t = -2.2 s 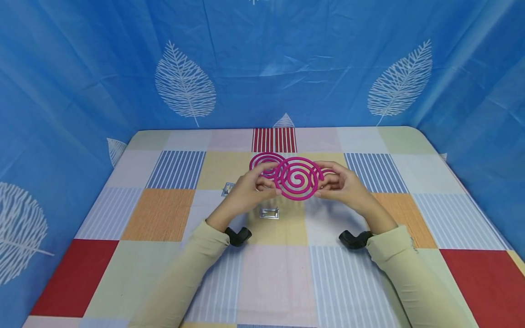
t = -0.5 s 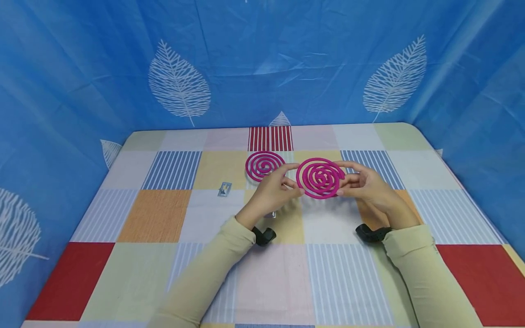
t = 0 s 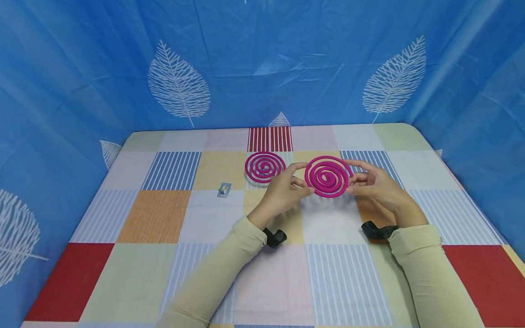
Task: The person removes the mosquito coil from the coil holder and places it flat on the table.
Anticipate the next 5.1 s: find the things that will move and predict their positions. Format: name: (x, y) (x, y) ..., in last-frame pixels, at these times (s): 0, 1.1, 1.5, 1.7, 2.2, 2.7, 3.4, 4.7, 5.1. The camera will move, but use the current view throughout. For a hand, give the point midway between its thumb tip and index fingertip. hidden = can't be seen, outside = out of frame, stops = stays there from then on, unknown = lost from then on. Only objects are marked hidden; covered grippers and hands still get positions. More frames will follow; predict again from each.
pink spiral mosquito coil: (328, 176) (348, 172) (355, 169) (360, 170) (369, 169) (374, 172) (373, 175) (369, 182) (369, 182)
left hand: (313, 177) (333, 172) (339, 170) (342, 170) (352, 173) (358, 176) (358, 179) (360, 171) (360, 166)
right hand: (346, 176) (367, 171) (377, 169) (380, 169) (389, 170) (395, 173) (390, 176) (391, 165) (391, 159)

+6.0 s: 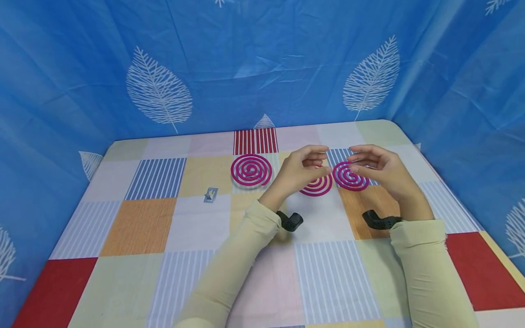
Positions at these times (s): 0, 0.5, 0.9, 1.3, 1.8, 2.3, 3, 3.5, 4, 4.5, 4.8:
left hand: (332, 159) (316, 159) (302, 158) (290, 157) (281, 156) (266, 151) (249, 151) (241, 152) (238, 155) (236, 156) (235, 158)
right hand: (353, 160) (343, 164) (335, 164) (326, 163) (316, 163) (305, 164) (291, 162) (284, 163) (278, 162) stops

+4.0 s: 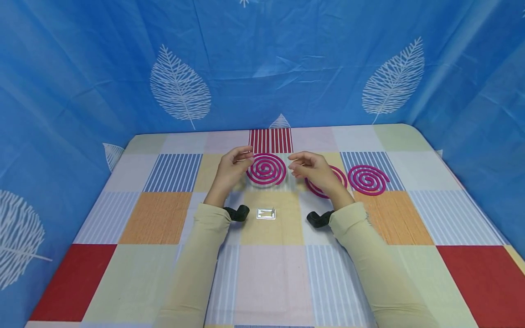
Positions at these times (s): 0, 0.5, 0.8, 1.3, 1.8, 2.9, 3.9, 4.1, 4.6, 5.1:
pink spiral mosquito coil: (267, 169) (267, 169) (267, 169) (267, 169) (266, 169) (266, 167) (267, 161) (269, 161) (273, 158) (278, 156)
left hand: (254, 153) (252, 154) (251, 157) (251, 162) (253, 168) (254, 169) (253, 163) (253, 161) (257, 157) (262, 157)
right hand: (293, 163) (291, 161) (290, 163) (287, 165) (286, 169) (283, 168) (286, 162) (288, 161) (293, 158) (299, 158)

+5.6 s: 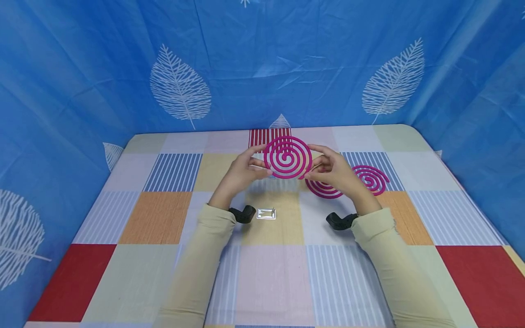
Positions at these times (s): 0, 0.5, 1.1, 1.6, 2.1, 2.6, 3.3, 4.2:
pink spiral mosquito coil: (288, 158) (296, 160) (306, 165) (317, 172) (323, 177) (331, 182) (342, 189) (353, 199)
left hand: (271, 158) (279, 160) (288, 163) (297, 170) (305, 175) (313, 180) (322, 187) (333, 197)
right hand: (309, 160) (317, 162) (330, 163) (341, 166) (349, 173) (356, 179) (366, 186) (376, 197)

